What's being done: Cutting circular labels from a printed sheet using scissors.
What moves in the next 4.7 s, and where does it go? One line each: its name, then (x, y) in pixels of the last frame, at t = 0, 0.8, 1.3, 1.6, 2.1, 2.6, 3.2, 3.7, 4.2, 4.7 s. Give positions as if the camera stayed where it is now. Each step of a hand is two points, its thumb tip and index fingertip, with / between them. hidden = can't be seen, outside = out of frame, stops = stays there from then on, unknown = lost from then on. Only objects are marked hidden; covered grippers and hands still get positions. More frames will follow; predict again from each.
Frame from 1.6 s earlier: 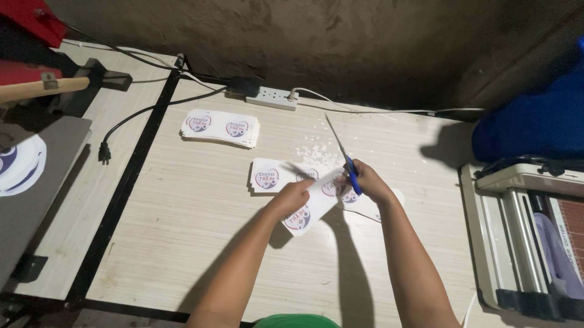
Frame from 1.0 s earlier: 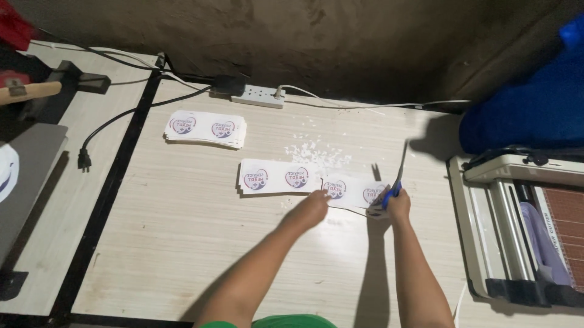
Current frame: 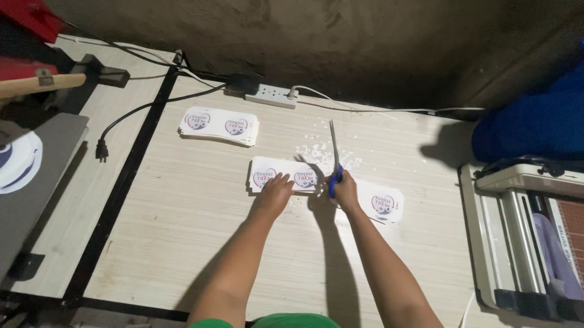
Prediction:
blue-handled scissors: (337, 164) (349, 167) (347, 183) (347, 182) (347, 182) (354, 171) (352, 168) (354, 168) (364, 145) (352, 157)
white sheet with two heart logos: (285, 174) (296, 165) (290, 157) (291, 157) (288, 154) (311, 168) (313, 170) (315, 174) (321, 190) (303, 158)
left hand: (293, 192)/(292, 183) (305, 190)/(299, 188) (291, 166)/(298, 167) (293, 165)/(300, 167) (292, 165)/(296, 168) (299, 169)/(299, 163) (301, 171)/(304, 166) (303, 173)/(305, 168) (310, 184)/(309, 175) (308, 168)/(315, 167)
right hand: (327, 178)/(331, 177) (332, 174)/(338, 173) (343, 197)/(338, 196) (350, 202)/(341, 201) (344, 200)/(345, 201) (355, 189)/(351, 188) (355, 188)/(351, 187) (355, 187)/(351, 187) (348, 164)/(351, 162) (334, 168)/(333, 168)

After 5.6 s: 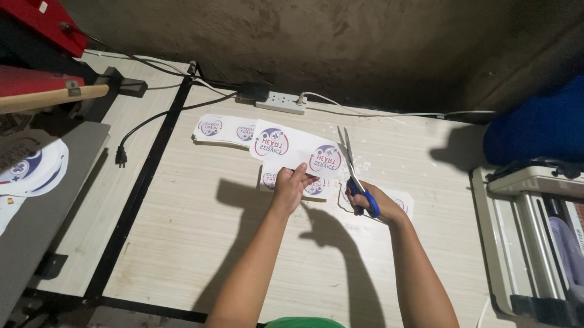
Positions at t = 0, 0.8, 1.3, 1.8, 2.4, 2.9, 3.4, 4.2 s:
blue-handled scissors: (353, 177) (354, 178) (358, 178) (363, 166) (357, 149) (369, 126) (399, 142) (432, 193)
white sheet with two heart logos: (297, 150) (301, 151) (315, 160) (324, 171) (313, 174) (314, 162) (340, 155) (386, 188)
left hand: (304, 163)/(311, 163) (307, 164)/(314, 164) (311, 173)/(312, 162) (315, 178)/(319, 163) (303, 179)/(308, 165) (290, 172)/(290, 160) (306, 150)/(303, 150) (363, 174)/(361, 166)
right hand: (356, 198)/(346, 194) (357, 198)/(350, 195) (361, 196)/(355, 198) (368, 186)/(358, 182) (351, 166)/(351, 166) (350, 141)/(354, 136) (380, 152)/(387, 149) (420, 202)/(424, 201)

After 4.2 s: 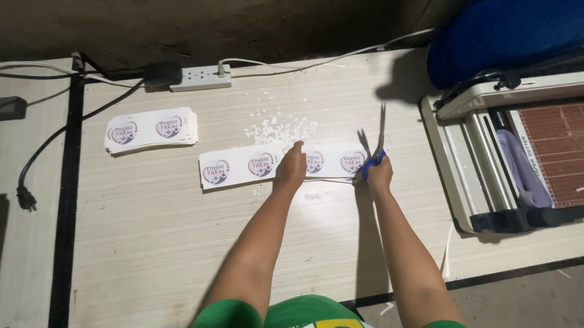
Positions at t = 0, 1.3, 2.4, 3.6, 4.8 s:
blue-handled scissors: (380, 150) (374, 156) (274, 153) (284, 152) (278, 179)
white sheet with two heart logos: (332, 161) (328, 178) stops
white sheet with two heart logos: (239, 169) (239, 169) (239, 169) (228, 175) (201, 173)
left hand: (303, 154)/(301, 144) (301, 168)/(304, 162) (219, 191)/(198, 184) (196, 187)/(196, 184) (205, 178)/(209, 171)
right hand: (370, 162)/(373, 159) (368, 170)/(374, 166) (276, 169)/(281, 161) (274, 168)/(280, 167) (278, 205)/(277, 194)

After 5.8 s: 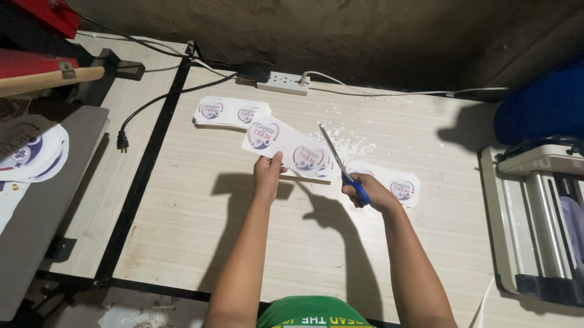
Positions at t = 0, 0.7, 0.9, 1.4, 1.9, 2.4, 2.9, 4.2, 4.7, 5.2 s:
blue-handled scissors: (344, 170) (347, 159) (347, 158) (367, 127) (349, 143) (345, 150) (351, 152) (355, 143) (377, 134) (439, 176)
white sheet with two heart logos: (286, 147) (304, 165) (304, 165) (317, 150) (293, 144) (287, 133) (285, 128) (308, 170) (329, 176) (395, 174)
left hand: (279, 152)/(285, 151) (293, 160)/(294, 153) (294, 160)/(294, 153) (273, 147)/(303, 142) (301, 150)/(303, 149) (292, 142)/(297, 139) (290, 140)/(292, 141) (300, 163)/(299, 154) (318, 171)/(320, 165) (367, 164)/(369, 165)
right hand: (340, 189)/(348, 191) (347, 177)/(344, 177) (345, 176)/(349, 178) (350, 139)/(355, 139) (338, 157)/(336, 164) (347, 168)/(342, 168) (347, 167)/(354, 171) (352, 152)/(351, 161) (361, 152)/(368, 148) (421, 184)/(429, 184)

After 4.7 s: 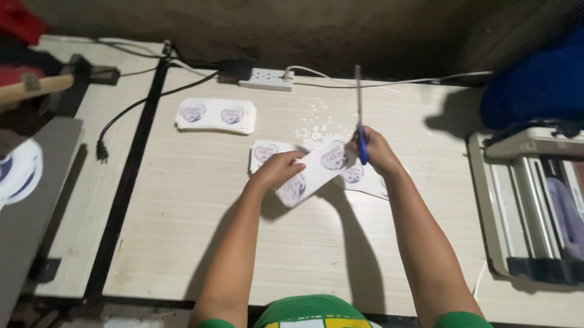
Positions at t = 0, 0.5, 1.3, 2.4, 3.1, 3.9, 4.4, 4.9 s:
blue-handled scissors: (360, 126) (425, 163) (401, 153) (324, 144) (343, 132) (346, 138) stops
white sheet with two heart logos: (314, 172) (385, 161) stops
white sheet with two heart logos: (278, 150) (278, 150) (278, 150) (290, 149) (307, 126) (284, 117) stops
left hand: (304, 167)/(306, 161) (353, 157)/(355, 157) (331, 163)/(329, 152) (267, 145)/(262, 144) (283, 129)/(286, 120) (281, 126)/(284, 122) (278, 126)/(280, 122) (278, 127)/(280, 124)
right hand: (346, 145)/(353, 141) (408, 172)/(415, 172) (394, 164)/(399, 158) (322, 158)/(326, 153) (326, 141)/(332, 140) (338, 146)/(337, 146) (350, 157)/(338, 160) (351, 156)/(338, 158)

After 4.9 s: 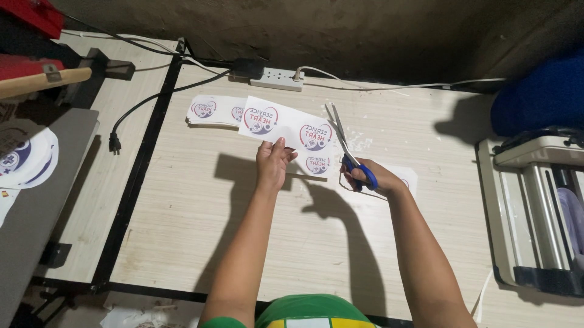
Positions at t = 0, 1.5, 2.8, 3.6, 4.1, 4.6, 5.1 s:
blue-handled scissors: (348, 155) (343, 147) (363, 131) (338, 154) (340, 152) (341, 147) (350, 135)
white sheet with two heart logos: (287, 127) (300, 154) (300, 144) (279, 133) (307, 158) (306, 159) (307, 169)
left hand: (282, 138)/(284, 135) (291, 149)/(290, 137) (305, 152)/(311, 149) (279, 142)/(284, 139) (296, 156)/(296, 154) (295, 156)/(297, 154) (300, 160)/(301, 158)
right hand: (354, 172)/(342, 172) (350, 168)/(340, 167) (344, 142)/(352, 139) (346, 175)/(338, 172) (348, 170)/(335, 168) (347, 167)/(336, 164) (341, 153)/(341, 154)

